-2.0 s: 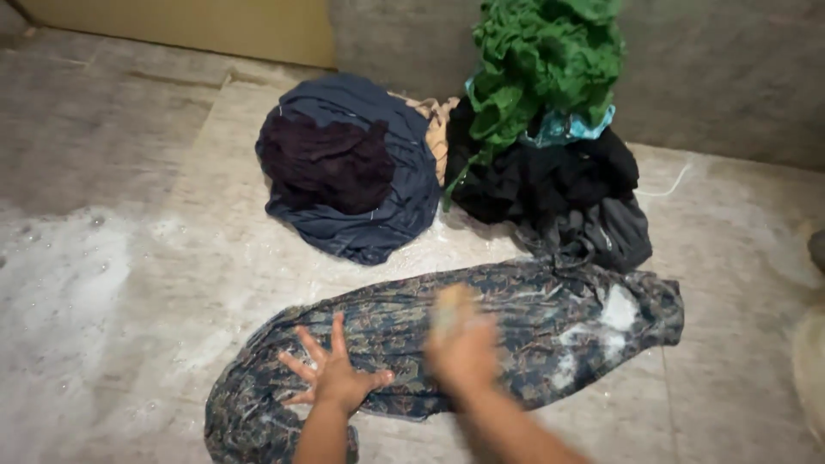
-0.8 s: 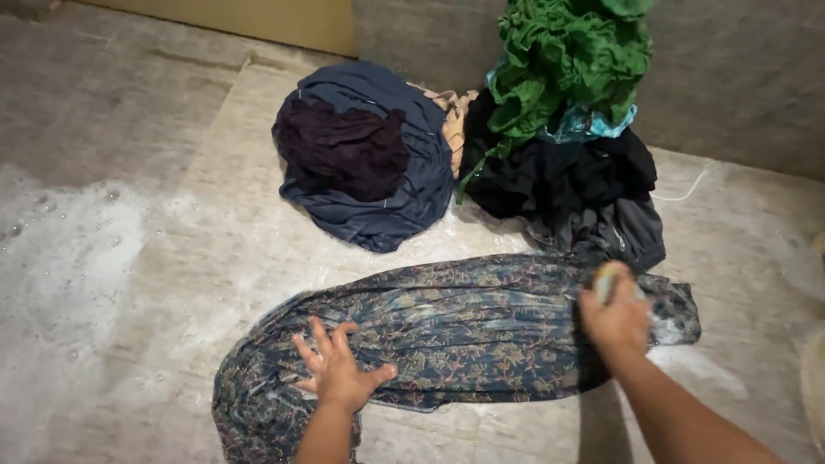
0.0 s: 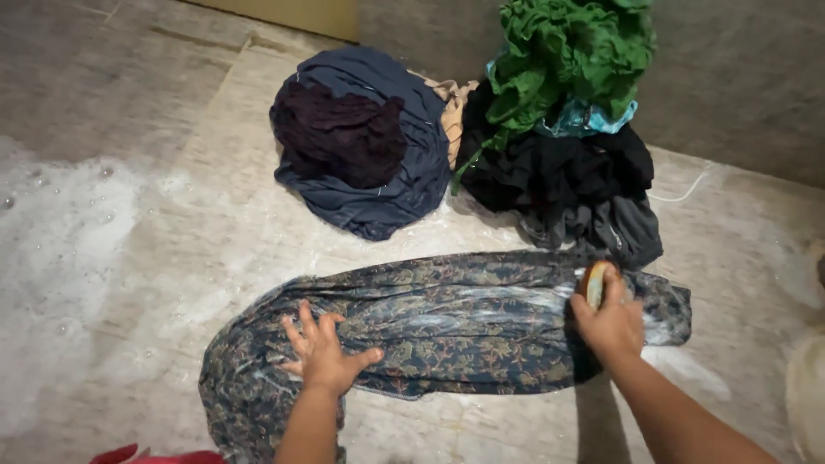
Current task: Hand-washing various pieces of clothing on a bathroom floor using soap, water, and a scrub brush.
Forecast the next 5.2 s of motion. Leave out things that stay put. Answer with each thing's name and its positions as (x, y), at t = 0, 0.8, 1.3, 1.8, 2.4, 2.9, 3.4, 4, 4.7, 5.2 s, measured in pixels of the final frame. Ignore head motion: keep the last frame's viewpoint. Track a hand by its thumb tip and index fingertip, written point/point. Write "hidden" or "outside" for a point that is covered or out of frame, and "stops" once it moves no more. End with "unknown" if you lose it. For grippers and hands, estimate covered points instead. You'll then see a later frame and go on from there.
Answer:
dark floral patterned garment: (438, 329) (448, 346) (439, 345) (357, 367) (367, 356) (367, 335) (381, 336) stops
orange scrub brush: (596, 287) (345, 377) (613, 284) (406, 355) (549, 329) stops
red plastic mug: (161, 458) (161, 458) (161, 458) (161, 458) (161, 458) (161, 458) outside outside (403, 402) (431, 334)
left hand: (382, 359)/(343, 325) (365, 424)/(343, 395) (360, 422)/(340, 397) (348, 360)/(342, 347) (305, 367)/(272, 373) outside outside outside outside (288, 297)/(295, 304)
right hand: (565, 297)/(604, 269) (359, 378)/(375, 325) (580, 287)/(624, 261) (415, 330)/(438, 287) (405, 308)/(429, 275) (391, 365)/(406, 318) (408, 336)/(412, 321) (366, 328)/(344, 324) (367, 419)/(403, 392) (446, 418)/(465, 331)

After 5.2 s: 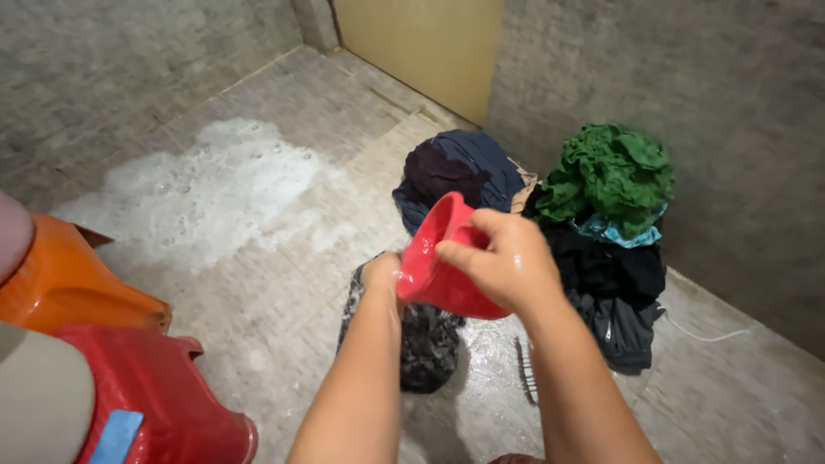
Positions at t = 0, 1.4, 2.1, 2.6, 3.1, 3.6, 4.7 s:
dark floral patterned garment: (419, 338) (403, 318) (401, 288) (414, 328) (395, 279) (408, 315) (401, 282)
left hand: (384, 251)/(385, 258) (355, 323)/(354, 328) (419, 277)/(407, 270) (415, 331)/(393, 311) (420, 270)/(410, 268) (412, 313)/(393, 294) (402, 263)/(388, 260)
right hand: (441, 256)/(463, 243) (448, 425)/(453, 424) (427, 285)/(430, 282) (421, 333)/(438, 319) (427, 270)/(422, 277) (422, 298)/(433, 300) (415, 261)/(432, 258)

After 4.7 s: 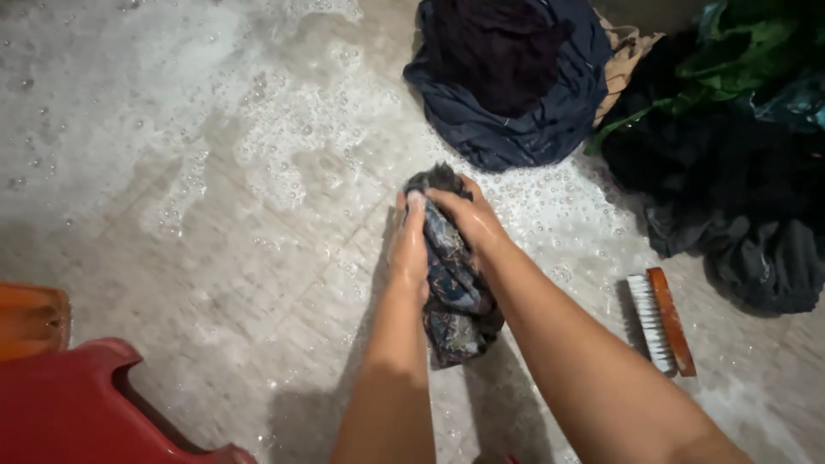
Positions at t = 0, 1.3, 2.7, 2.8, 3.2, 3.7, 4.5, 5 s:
dark floral patterned garment: (451, 271) (442, 267) (429, 309) (427, 311) (426, 287) (421, 295) (433, 310) (438, 293)
left hand: (422, 205)/(391, 197) (435, 232)/(411, 229) (431, 253)/(407, 254) (430, 247)/(403, 250) (443, 232)/(385, 212) (456, 294)/(431, 252) (414, 255)/(384, 260) (405, 250)/(383, 254)
right hand: (439, 195)/(461, 182) (440, 246)/(448, 242) (440, 245)/(457, 240) (439, 235)/(456, 238) (451, 223)/(484, 204) (461, 301)/(473, 279) (427, 248)/(431, 229) (412, 246)/(420, 222)

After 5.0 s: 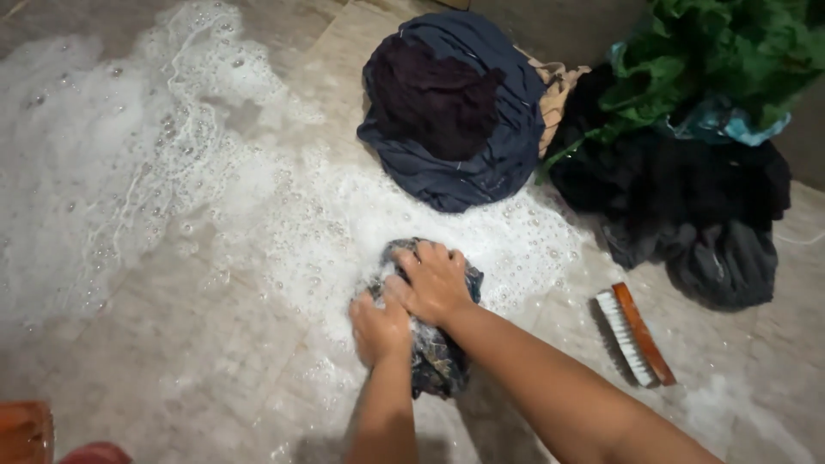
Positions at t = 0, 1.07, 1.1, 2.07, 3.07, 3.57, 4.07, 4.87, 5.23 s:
dark floral patterned garment: (429, 322) outside outside (662, 62) stops
navy blue garment: (464, 168) (464, 168) (464, 168) (464, 168) (464, 168) (463, 159) (434, 179) (450, 221) (450, 221)
dark maroon garment: (433, 98) (433, 98) (433, 98) (433, 98) (433, 98) (433, 98) (433, 98) (433, 98) (392, 226)
left hand: (388, 289)/(368, 295) outside/(678, 255) outside/(677, 285) outside unknown
right hand: (394, 285)/(398, 260) outside outside (635, 80)/(631, 41) (433, 221)/(443, 206) (435, 218)/(442, 206) (360, 300)/(364, 306) (520, 340)/(518, 302) (526, 341)/(534, 296)

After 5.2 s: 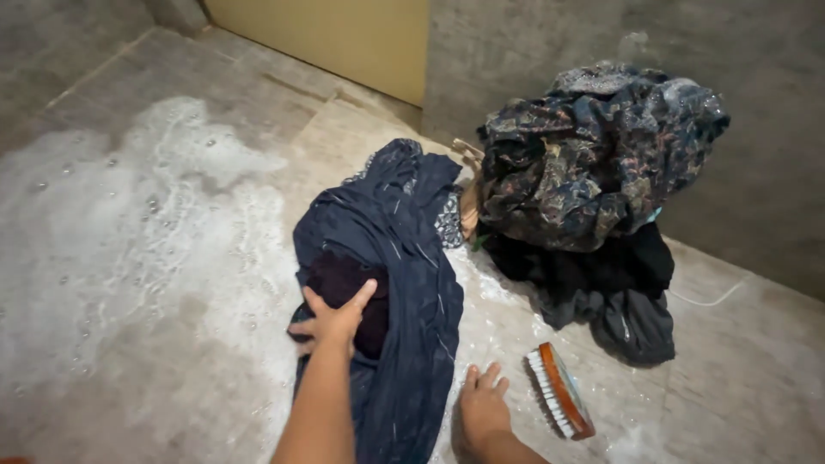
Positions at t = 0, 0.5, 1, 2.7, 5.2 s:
dark maroon garment: (348, 296) (348, 338) (212, 395) (230, 372) (230, 372)
left hand: (373, 287)/(301, 282) (344, 355)/(324, 337) (226, 400)/(189, 388) unknown
right hand: (469, 414)/(478, 367) (470, 408)/(476, 367) (470, 386)/(474, 362) (442, 333)/(448, 316) unknown

